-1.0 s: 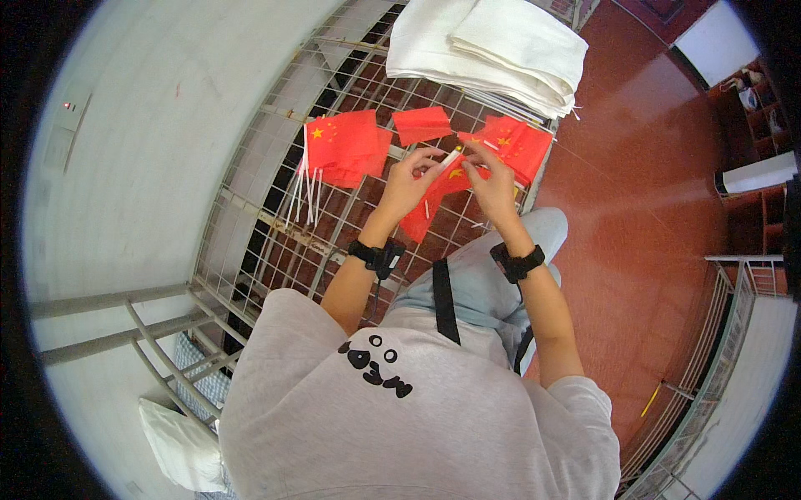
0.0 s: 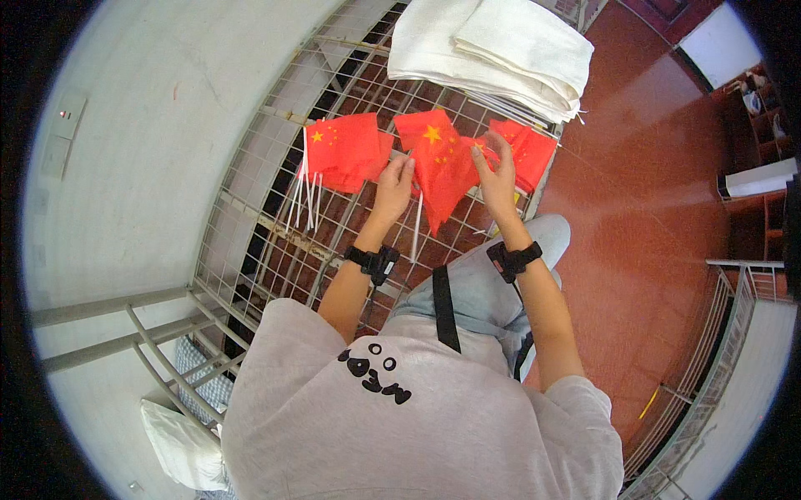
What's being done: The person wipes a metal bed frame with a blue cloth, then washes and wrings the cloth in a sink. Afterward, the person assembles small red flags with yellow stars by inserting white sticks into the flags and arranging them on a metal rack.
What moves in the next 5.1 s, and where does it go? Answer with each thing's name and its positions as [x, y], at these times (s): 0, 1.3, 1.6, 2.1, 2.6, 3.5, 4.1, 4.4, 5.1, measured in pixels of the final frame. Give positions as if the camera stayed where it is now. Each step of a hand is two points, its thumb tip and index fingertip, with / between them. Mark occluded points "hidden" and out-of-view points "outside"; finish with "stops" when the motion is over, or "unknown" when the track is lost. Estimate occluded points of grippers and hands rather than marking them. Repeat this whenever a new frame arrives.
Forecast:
red flag with white stick: [439, 170] [342, 147] stops
red flag with yellow stars: hidden [462, 175] [465, 175] [470, 152] [458, 177] [474, 167] [469, 163] [457, 159] [457, 187]
white stick with gold tip: hidden hidden hidden hidden hidden hidden [499, 117] [530, 103] [545, 159]
left hand: [412, 163]/[415, 168] [314, 167]/[311, 161] [319, 178]/[313, 166] [459, 168]/[460, 157] [435, 171]/[435, 161] [452, 156]/[448, 153] [445, 151]/[443, 148] [431, 142]/[429, 139] [444, 185]/[444, 178]
right hand: [476, 149]/[487, 136] [474, 163]/[474, 161] [483, 162]/[481, 159] [504, 151]/[478, 144] [492, 161]/[507, 151] [499, 135]/[499, 131] [502, 121]/[503, 119] [527, 103]/[531, 98] [571, 155]/[571, 152]

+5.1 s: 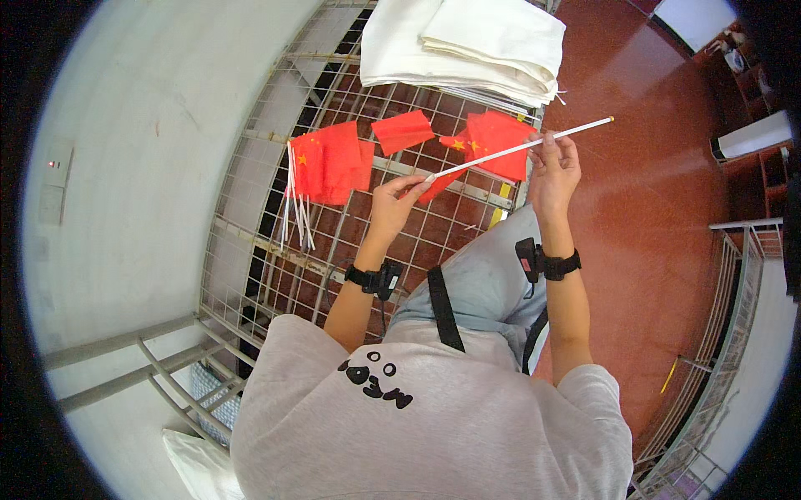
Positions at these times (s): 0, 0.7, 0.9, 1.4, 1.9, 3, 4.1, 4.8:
red flag with yellow stars: [439, 186] [438, 191] [440, 195] [447, 198] [449, 199] [422, 196] [327, 166] [322, 164]
white stick with gold tip: [523, 146] [517, 148] [511, 147] [478, 154] [460, 167] [373, 224] [294, 192] [289, 190]
left hand: [425, 186]/[424, 179] [426, 186]/[424, 181] [430, 190]/[429, 184] [435, 191]/[434, 184] [435, 193]/[433, 188] [379, 178]/[380, 162] [297, 189]/[292, 187] [409, 145]/[403, 128]
right hand: [549, 138]/[548, 135] [539, 139]/[535, 136] [531, 134]/[530, 132] [477, 160]/[477, 140] [507, 159]/[501, 127] [451, 174]/[452, 172] [457, 154]/[453, 159] [482, 163]/[478, 165]

